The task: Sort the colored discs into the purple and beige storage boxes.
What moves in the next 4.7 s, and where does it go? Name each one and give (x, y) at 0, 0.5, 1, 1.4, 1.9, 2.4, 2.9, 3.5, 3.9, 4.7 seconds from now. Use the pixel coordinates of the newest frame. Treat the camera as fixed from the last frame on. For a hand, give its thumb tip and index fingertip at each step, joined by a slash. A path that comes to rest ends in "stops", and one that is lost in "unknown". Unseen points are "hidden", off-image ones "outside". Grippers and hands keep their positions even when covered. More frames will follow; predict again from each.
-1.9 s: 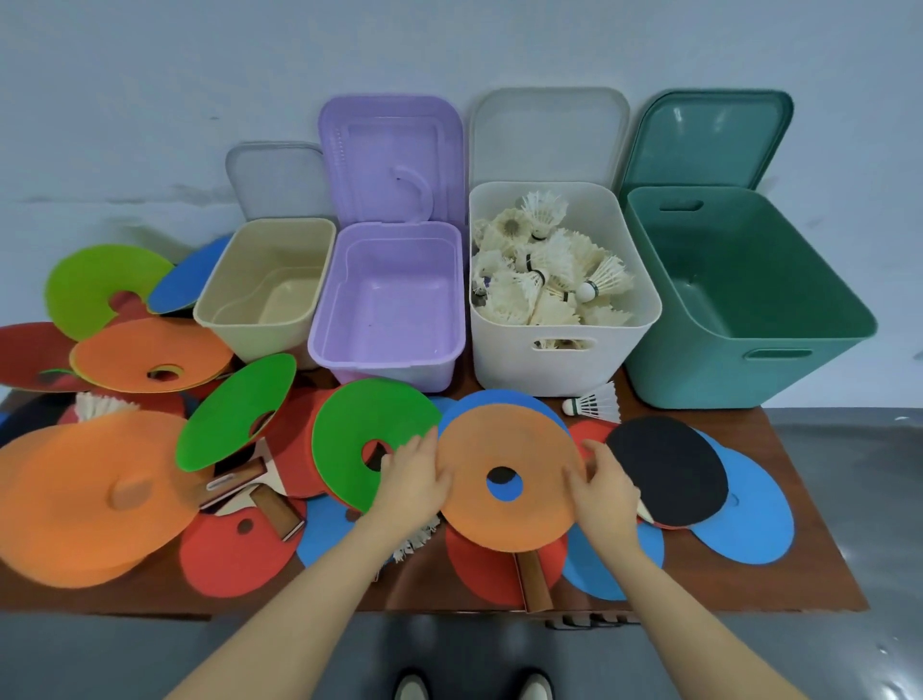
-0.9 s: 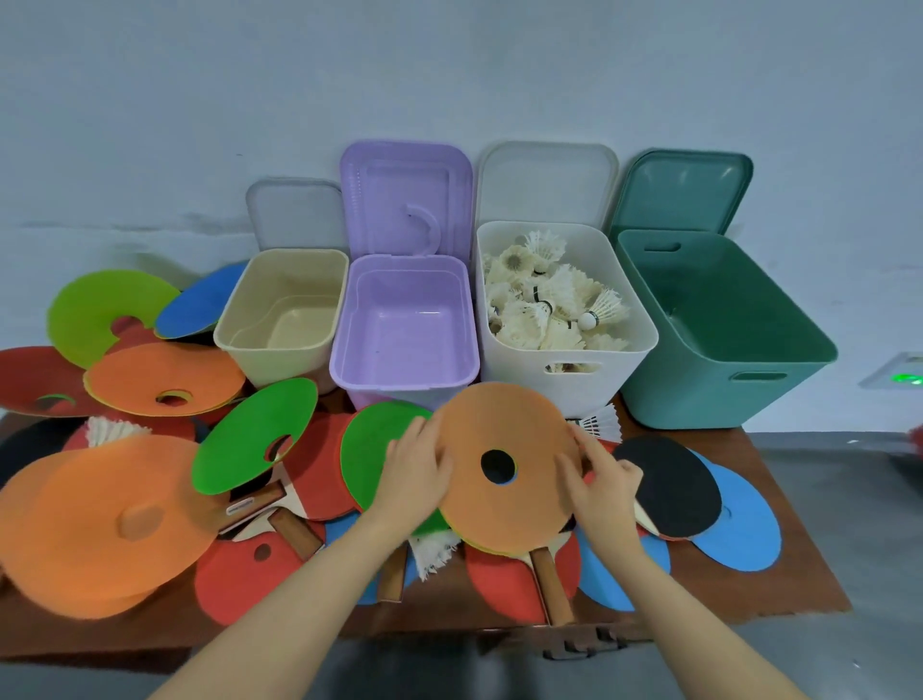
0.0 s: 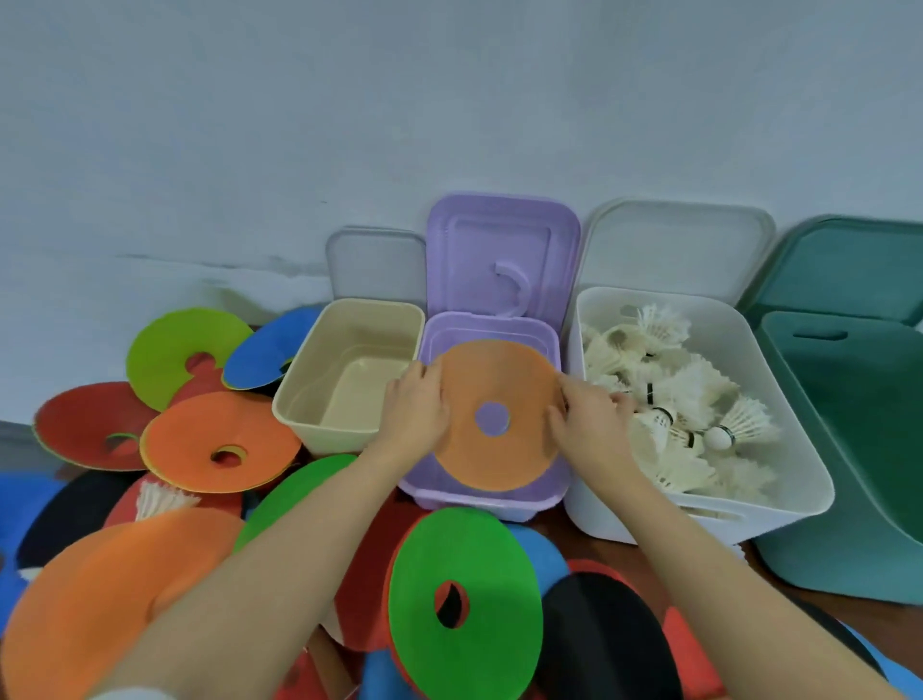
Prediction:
pale orange disc: (495, 414) (474, 409) (474, 409) (474, 409) (474, 409) (474, 409) (474, 409) (474, 409) (474, 409) hidden
green disc nested on red disc: (463, 602) (463, 602) (463, 602) (462, 611) (357, 580) (383, 574) (377, 583) (358, 588) (348, 555) (485, 393)
green disc: (293, 495) (293, 495) (293, 495) (293, 495) (293, 495) (304, 515) (303, 559) hidden hidden hidden
left hand: (439, 392)/(438, 354) (435, 429)/(428, 395) (413, 566)/(394, 516) (400, 563)/(408, 508) (274, 536)/(280, 488) (253, 564)/(231, 539) (255, 568)/(271, 525) (281, 595)/(269, 535) (251, 562)/(247, 493) (433, 369)/(434, 326)
right hand: (561, 407)/(557, 404) (536, 415)/(534, 407) (512, 586)/(537, 545) (511, 606)/(547, 559) (444, 569)/(451, 525) (465, 580)/(471, 537) (456, 585)/(461, 541) (406, 613)/(427, 559) (403, 581)/(425, 525) (518, 410)/(541, 377)

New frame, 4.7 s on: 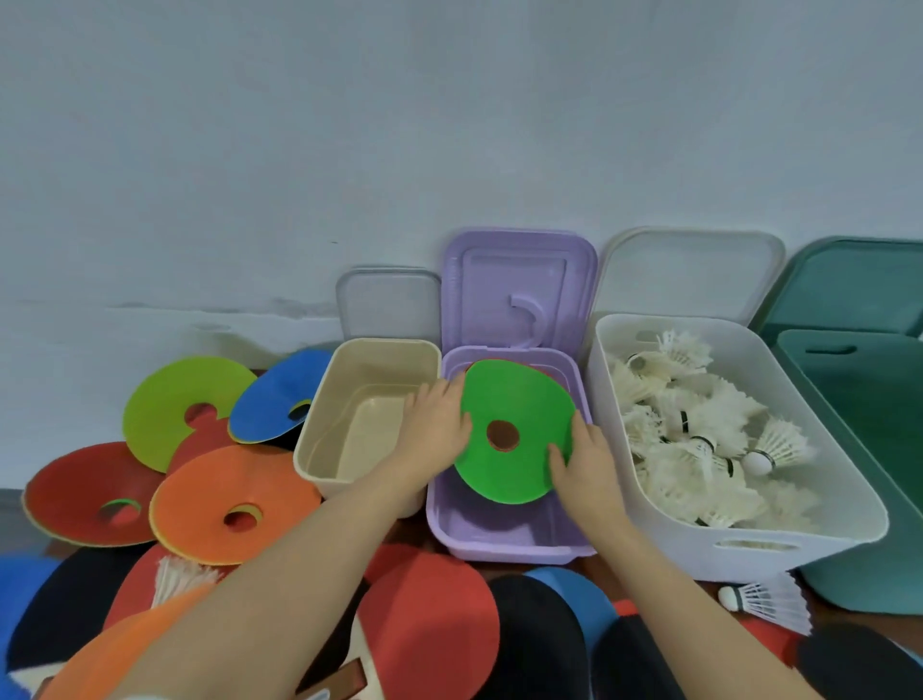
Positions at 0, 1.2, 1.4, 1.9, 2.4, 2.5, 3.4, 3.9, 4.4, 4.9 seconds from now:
green disc nested on red disc: (513, 430) (507, 449) stops
white feather shuttlecock: outside outside outside (579, 630) (709, 646) (722, 650) (809, 678) outside hidden hidden
white shuttlecock with black band: (767, 600) (767, 600) (767, 600) (767, 600) (767, 600) (759, 606) (788, 632) (874, 504) (812, 481) (789, 490)
left hand: (462, 412)/(459, 366) (487, 666)/(486, 606) (510, 654)/(495, 583) (560, 625)/(549, 567) (668, 641)/(649, 573) (674, 641)/(658, 574) (723, 647)/(707, 576) (773, 508)/(769, 448) (776, 479)/(758, 443) (789, 487)/(743, 437)
right hand: (553, 448)/(572, 412) (528, 637)/(536, 565) (537, 626)/(537, 561) (609, 634)/(591, 595) (759, 642)/(757, 580) (764, 651)/(763, 590) (813, 651)/(797, 615) (883, 530)/(874, 486) (849, 508)/(811, 455) (843, 497)/(815, 462)

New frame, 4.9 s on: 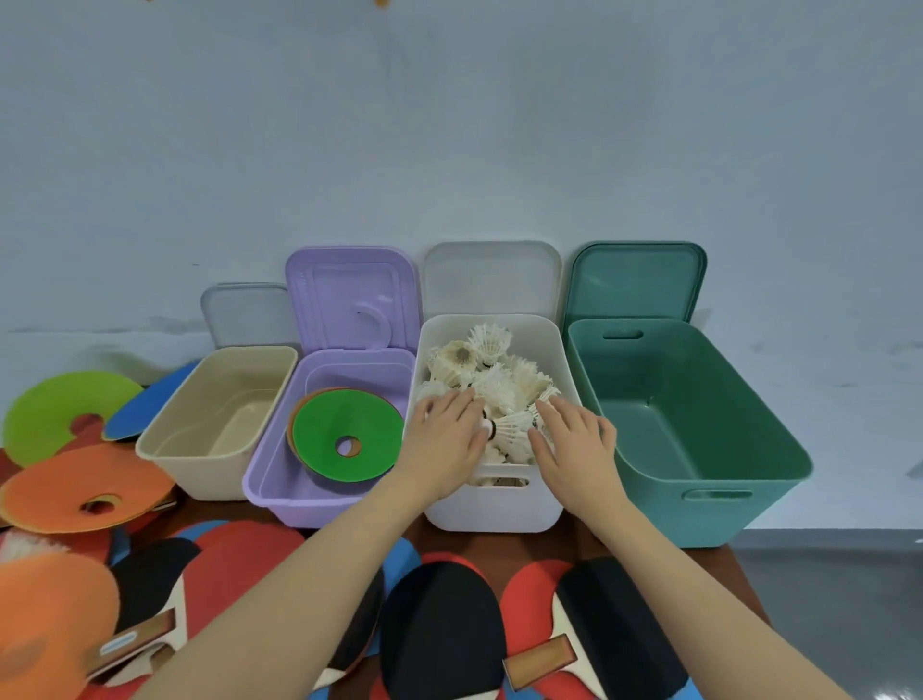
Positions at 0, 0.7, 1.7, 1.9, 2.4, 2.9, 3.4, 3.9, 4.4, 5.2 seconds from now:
bright orange disc pair: (50, 626) (50, 626) (42, 664) (29, 672) outside (20, 654) (179, 562) (199, 556) (193, 544) (205, 584)
orange disc nested on yellow disc: (87, 488) (87, 488) (87, 488) (87, 488) (87, 488) (87, 488) (82, 485) (68, 486) (48, 524) hidden
left hand: (487, 423)/(482, 395) (147, 490)/(172, 463) outside outside outside outside outside outside outside (70, 586)/(79, 537)
right hand: (533, 430)/(539, 411) (234, 470)/(245, 454) (64, 600)/(45, 589) (51, 600)/(41, 590) (61, 646)/(77, 609) (17, 612)/(16, 570) (170, 542)/(169, 509) (189, 537)/(200, 506) (172, 546)/(184, 514) (174, 597)/(209, 548)

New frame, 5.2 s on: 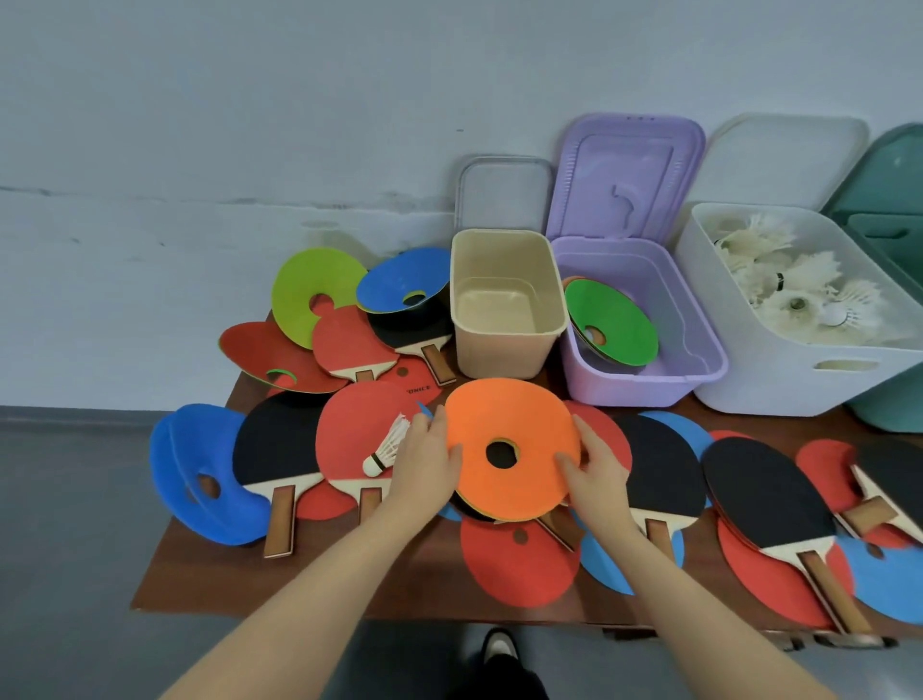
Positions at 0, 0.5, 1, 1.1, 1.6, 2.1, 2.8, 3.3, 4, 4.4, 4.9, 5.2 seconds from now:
bright orange disc pair: (509, 449) (575, 371) (625, 309) (620, 304) (612, 300) (604, 307) stops
blue disc pair: (202, 473) (202, 473) (202, 473) (202, 473) (202, 473) (202, 473) (238, 477) (226, 456) (235, 435) (234, 456) (238, 482) (235, 486)
red disc nested on green disc: (274, 358) (274, 358) (274, 358) (274, 358) (274, 358) (274, 358) (274, 358) (271, 357) (274, 336) (221, 387) (213, 414) (202, 411)
left hand: (459, 440)/(440, 400) (517, 360)/(511, 308) (592, 282)/(589, 263) (596, 273)/(589, 253) (565, 284)/(553, 281) (399, 369)/(401, 353) (162, 473)/(156, 449) (124, 409)/(135, 380) (129, 373)/(155, 354) (138, 366)/(165, 370) (125, 391)/(135, 357) (114, 389)/(137, 354)
right hand: (561, 452)/(571, 414) (640, 377)/(655, 339) (680, 300)/(688, 280) (672, 305)/(679, 294) (627, 308)/(621, 295) (474, 375)/(468, 366) (290, 435)/(292, 403) (272, 380)/(275, 361) (269, 339)/(267, 328) (213, 410)/(203, 408) (264, 426)/(283, 405) (269, 437)/(288, 419)

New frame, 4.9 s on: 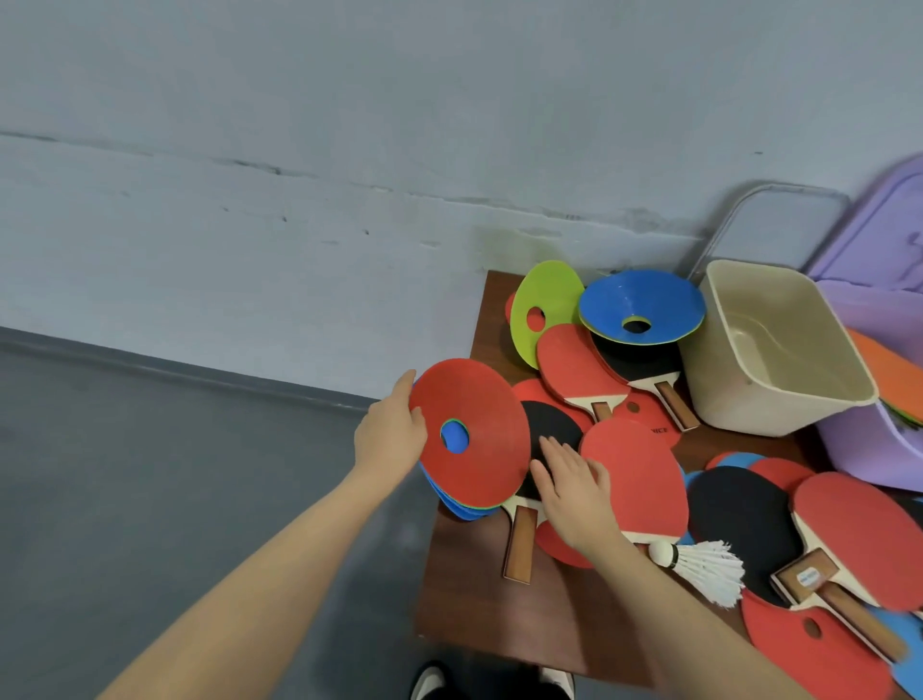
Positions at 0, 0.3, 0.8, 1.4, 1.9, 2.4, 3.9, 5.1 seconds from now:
blue disc pair: (459, 498) (460, 503) (427, 485) (512, 378) (509, 377) hidden hidden hidden
red disc nested on green disc: (470, 433) (468, 431) (430, 406) (540, 460) (532, 454) (670, 372) (890, 370) (890, 370)
white feather shuttlecock: (701, 567) (701, 567) (701, 567) (701, 567) (701, 567) (701, 567) (701, 567) (802, 382)
left hand: (412, 404)/(412, 367) (407, 403)/(420, 366) (362, 384)/(364, 339) (498, 436)/(491, 383) (493, 425)/(477, 378) (643, 338)/(628, 289) (692, 460)/(687, 431) (669, 359)/(638, 335)
right hand: (536, 459)/(539, 434) (538, 470)/(538, 448) (528, 452)/(534, 428) (605, 481)/(616, 443) (596, 467)/(607, 423) (773, 390)/(785, 351) (760, 517)/(736, 460) (777, 396)/(792, 369)

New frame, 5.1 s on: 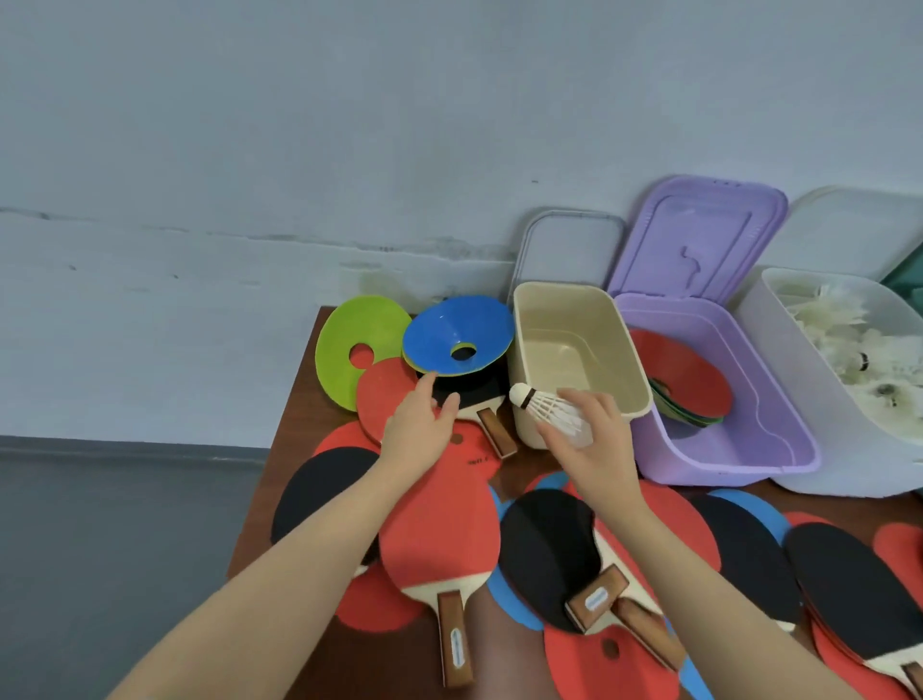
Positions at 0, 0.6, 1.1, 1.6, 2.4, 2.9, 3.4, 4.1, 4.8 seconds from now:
white feather shuttlecock: (549, 410) (556, 353) (562, 374) (709, 396) (878, 330) hidden hidden hidden hidden
blue disc nested on yellow disc: (459, 335) (460, 337) (472, 310) (630, 358) (681, 372) (664, 363) stops
lime green disc: (361, 348) (361, 348) (361, 348) (361, 348) (361, 348) (361, 348) (361, 348) (361, 348) (367, 329)
left hand: (457, 392)/(436, 369) (442, 363)/(424, 333) (420, 339)/(398, 289) (585, 345)/(597, 308) (770, 345)/(759, 322) (848, 362)/(828, 332) (704, 363)/(679, 352) (362, 343)/(334, 303) (317, 319)/(319, 292)
right hand: (540, 423)/(555, 393) (550, 364)/(559, 342) (555, 388)/(566, 359) (705, 407)/(712, 381) (874, 333)/(888, 312) (873, 341)/(882, 301) (747, 347)/(732, 319) (435, 333)/(436, 299) (418, 319)/(404, 300)

